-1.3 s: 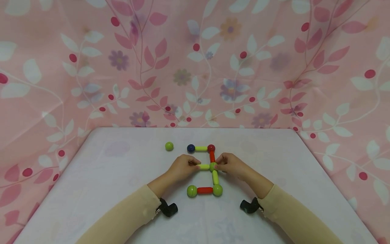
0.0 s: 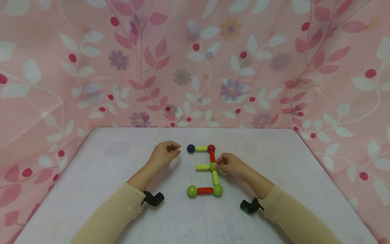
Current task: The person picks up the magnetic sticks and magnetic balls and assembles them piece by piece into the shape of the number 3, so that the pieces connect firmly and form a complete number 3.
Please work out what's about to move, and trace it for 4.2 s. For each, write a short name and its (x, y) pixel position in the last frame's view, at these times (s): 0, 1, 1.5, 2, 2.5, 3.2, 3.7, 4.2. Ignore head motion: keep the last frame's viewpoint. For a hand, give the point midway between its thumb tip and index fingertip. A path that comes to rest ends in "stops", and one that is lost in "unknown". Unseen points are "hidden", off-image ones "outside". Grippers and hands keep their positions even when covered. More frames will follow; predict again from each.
small green magnetic ball: hidden (169, 146) (170, 146) (173, 152) (179, 159) (187, 166) (190, 167) (192, 167)
left hand: (179, 150) (170, 145) (170, 147) (174, 152) (180, 159) (189, 168) (191, 169) (192, 168)

